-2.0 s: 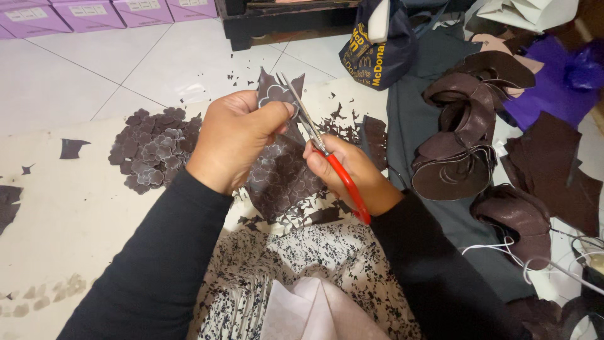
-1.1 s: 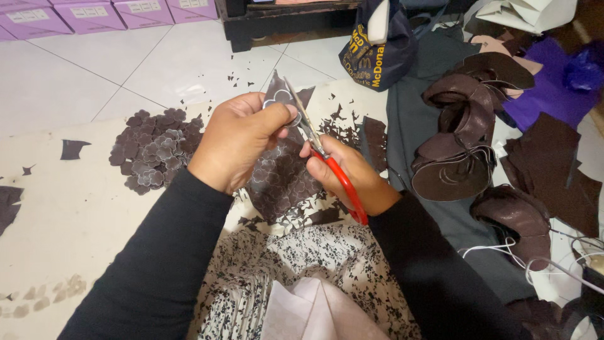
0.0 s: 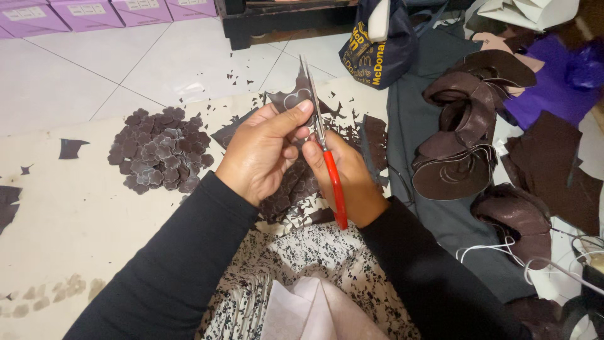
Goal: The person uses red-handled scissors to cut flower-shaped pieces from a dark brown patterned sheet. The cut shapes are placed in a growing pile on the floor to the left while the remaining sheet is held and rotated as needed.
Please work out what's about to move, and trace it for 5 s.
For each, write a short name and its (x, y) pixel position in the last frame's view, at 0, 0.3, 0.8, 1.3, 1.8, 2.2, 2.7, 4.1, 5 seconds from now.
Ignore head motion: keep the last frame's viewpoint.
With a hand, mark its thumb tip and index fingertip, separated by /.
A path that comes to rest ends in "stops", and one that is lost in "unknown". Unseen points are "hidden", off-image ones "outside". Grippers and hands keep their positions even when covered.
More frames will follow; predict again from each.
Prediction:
small brown flower cutout: (295, 103) (293, 100) (287, 98) (282, 101) (274, 97) (279, 97) (278, 92) (283, 92) (288, 91)
left hand: (304, 104)/(302, 112) (296, 100)/(298, 108) (292, 97)/(297, 101) (288, 104)/(292, 111) (284, 100)/(289, 100) (291, 104)/(294, 106) (285, 98)/(286, 100) (290, 102)/(291, 102) (295, 102)/(289, 90)
right hand: (307, 145)/(305, 150) (309, 145)/(305, 156) (309, 148)/(309, 162) (309, 149)/(305, 161) (307, 152)/(307, 167) (309, 150)/(307, 166) (314, 148)/(302, 163) (304, 151)/(304, 154) (309, 157)/(301, 150)

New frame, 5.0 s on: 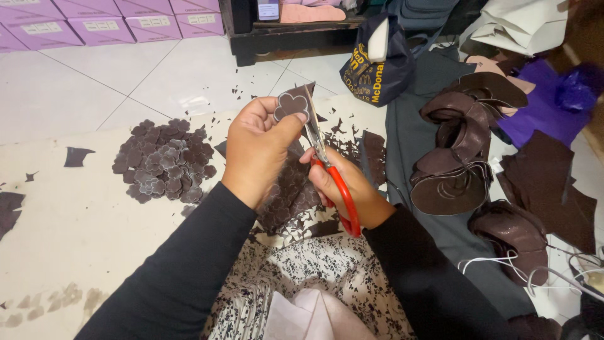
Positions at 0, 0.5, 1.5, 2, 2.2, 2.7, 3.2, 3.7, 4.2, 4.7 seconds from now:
small brown flower cutout: (293, 107) (294, 107) (283, 111) (293, 118) (296, 118) (291, 112) (295, 116) (291, 121) (284, 114) (285, 114)
left hand: (300, 117)/(294, 106) (302, 116)/(295, 105) (289, 120)/(272, 103) (297, 121)/(289, 116) (300, 120)/(290, 117) (293, 113)/(292, 113) (299, 117)/(302, 123) (296, 124)/(298, 129) (292, 115)/(295, 120) (294, 118)/(298, 124)
right hand: (312, 170)/(303, 162) (313, 166)/(303, 161) (312, 169)/(315, 178) (319, 170)/(309, 171) (318, 164)/(309, 170) (319, 167)/(311, 170) (314, 164)/(308, 167) (315, 171)/(310, 171) (313, 168)/(308, 169) (313, 167)/(310, 177)

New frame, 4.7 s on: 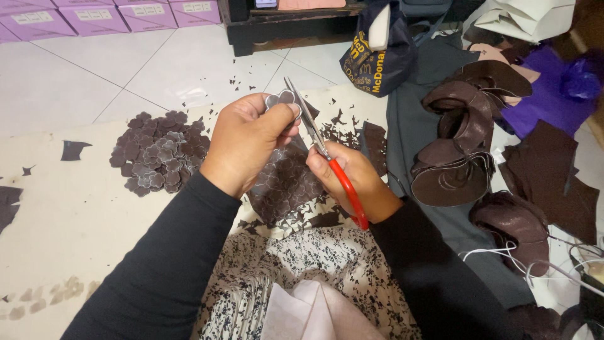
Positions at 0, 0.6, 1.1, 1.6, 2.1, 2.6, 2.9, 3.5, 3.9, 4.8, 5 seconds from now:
red-handled scissors: (329, 158) (334, 156) (330, 160) (330, 158) (330, 159) (333, 158) (333, 157) (331, 154) (335, 149) stops
small brown flower cutout: (283, 105) (291, 105) (285, 101) (283, 100) (286, 105) (295, 117) (295, 116) (292, 111) (298, 116) hidden hidden
left hand: (292, 108)/(296, 114) (297, 112)/(299, 121) (290, 106)/(288, 121) (290, 105)/(287, 122) (290, 111)/(292, 120) (299, 116)/(297, 118) (298, 115)/(295, 119) (294, 111)/(295, 113) (303, 114)/(304, 118) (164, 121)/(158, 118) (158, 121)/(136, 117)
right hand: (311, 159)/(309, 169) (317, 159)/(311, 160) (313, 163)/(308, 166) (314, 158)/(306, 167) (314, 161)/(307, 169) (316, 160)/(305, 163) (316, 156)/(307, 166) (314, 154)/(311, 166) (322, 145)/(313, 160) (320, 155)/(326, 157) (315, 154)/(322, 154)

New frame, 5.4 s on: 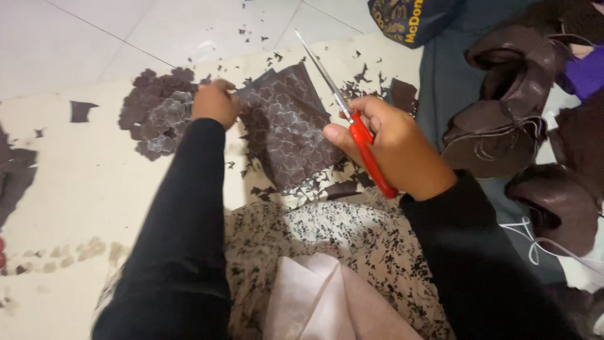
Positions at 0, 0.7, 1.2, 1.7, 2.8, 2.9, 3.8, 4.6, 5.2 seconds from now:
red-handled scissors: (351, 120) (380, 123) (369, 125) (360, 123) (351, 105) (350, 104) (361, 79) (339, 119) (341, 121)
brown strip with flower outlines: hidden (294, 130) (294, 130) (294, 130) (303, 153) (305, 158) (321, 72) (293, 108) (295, 111)
left hand: (240, 89)/(236, 82) (299, 156)/(278, 149) (330, 169)/(321, 154) (343, 155)/(338, 149) (308, 152)/(266, 119) (308, 154)/(277, 119) (314, 62)/(315, 58) (294, 64)/(304, 71) (293, 57)/(303, 63)
right hand: (331, 129)/(341, 119) (354, 139)/(357, 130) (345, 142)/(347, 128) (339, 142)/(343, 136) (335, 123)/(348, 110) (333, 121)/(347, 108) (339, 88)/(351, 79) (315, 137)/(317, 110) (321, 122)/(311, 113)

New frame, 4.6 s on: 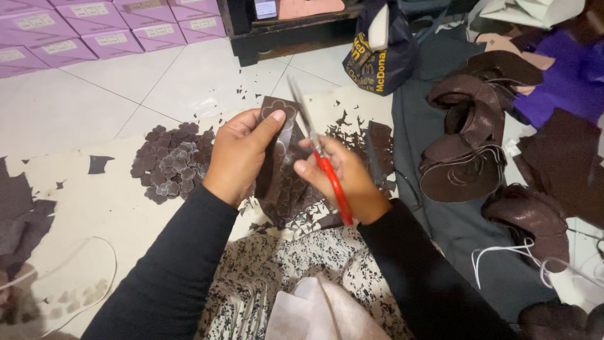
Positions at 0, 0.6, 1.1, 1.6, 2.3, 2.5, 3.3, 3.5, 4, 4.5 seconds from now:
brown strip with flower outlines: (277, 146) (278, 148) (281, 149) (283, 150) (274, 146) (278, 149) (235, 106) (235, 114) (229, 120) (222, 110)
left hand: (280, 115)/(288, 119) (279, 110)/(287, 114) (282, 110)/(290, 117) (283, 110)/(290, 116) (279, 114)/(283, 117) (286, 118)/(277, 132) (280, 104)/(282, 108) (287, 108)/(293, 113) (287, 108)/(293, 117) (282, 106)/(279, 103)
right hand: (300, 170)/(301, 149) (304, 157)/(297, 151) (308, 153)/(299, 155) (306, 153)/(302, 164) (309, 161)/(312, 165) (302, 162)/(321, 154) (297, 155)/(297, 161) (295, 151)/(295, 153) (301, 145)/(291, 155) (303, 151)/(301, 163)

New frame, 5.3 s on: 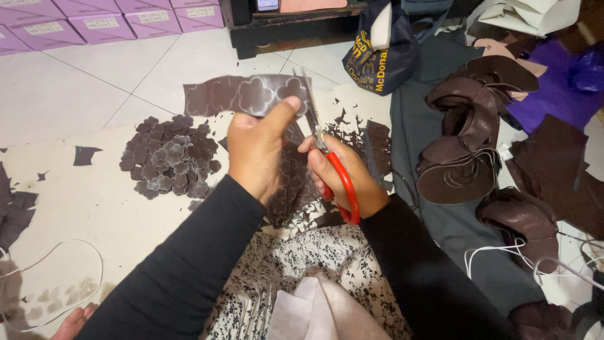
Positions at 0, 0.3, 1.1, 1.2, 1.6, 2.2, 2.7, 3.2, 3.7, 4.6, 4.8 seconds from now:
brown strip with flower outlines: (245, 96) (252, 102) (246, 120) (241, 113) (238, 93) (244, 87) (245, 90) (246, 77) (252, 72) stops
left hand: (291, 103)/(286, 93) (301, 106)/(302, 107) (298, 106)/(304, 117) (294, 105)/(297, 111) (285, 99)/(277, 92) (293, 102)/(284, 91) (291, 103)/(282, 90) (280, 94)/(277, 85) (285, 96)/(281, 88) stops
right hand: (311, 153)/(303, 155) (317, 145)/(304, 150) (310, 140)/(300, 154) (310, 143)/(300, 153) (309, 148)/(299, 152) (311, 149)/(303, 153) (309, 144)/(301, 157) (307, 149)/(302, 163) (307, 156)/(302, 158) stops

